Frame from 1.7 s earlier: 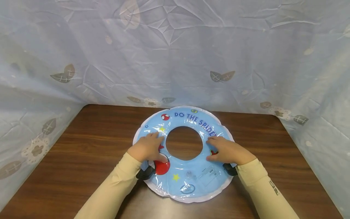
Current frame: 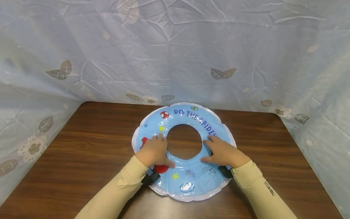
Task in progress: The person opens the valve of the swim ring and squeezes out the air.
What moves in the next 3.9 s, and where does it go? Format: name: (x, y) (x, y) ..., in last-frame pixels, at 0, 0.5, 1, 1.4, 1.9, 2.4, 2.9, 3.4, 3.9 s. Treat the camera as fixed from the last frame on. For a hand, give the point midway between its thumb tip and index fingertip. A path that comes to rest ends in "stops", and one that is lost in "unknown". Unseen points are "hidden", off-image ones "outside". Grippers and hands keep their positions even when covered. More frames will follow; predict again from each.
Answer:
left hand: (169, 152) (169, 152) (169, 153) (169, 154) (176, 159) (174, 155) (168, 143) (174, 137) (188, 127)
right hand: (202, 150) (202, 150) (202, 151) (201, 153) (201, 155) (201, 154) (204, 146) (204, 138) (195, 131)

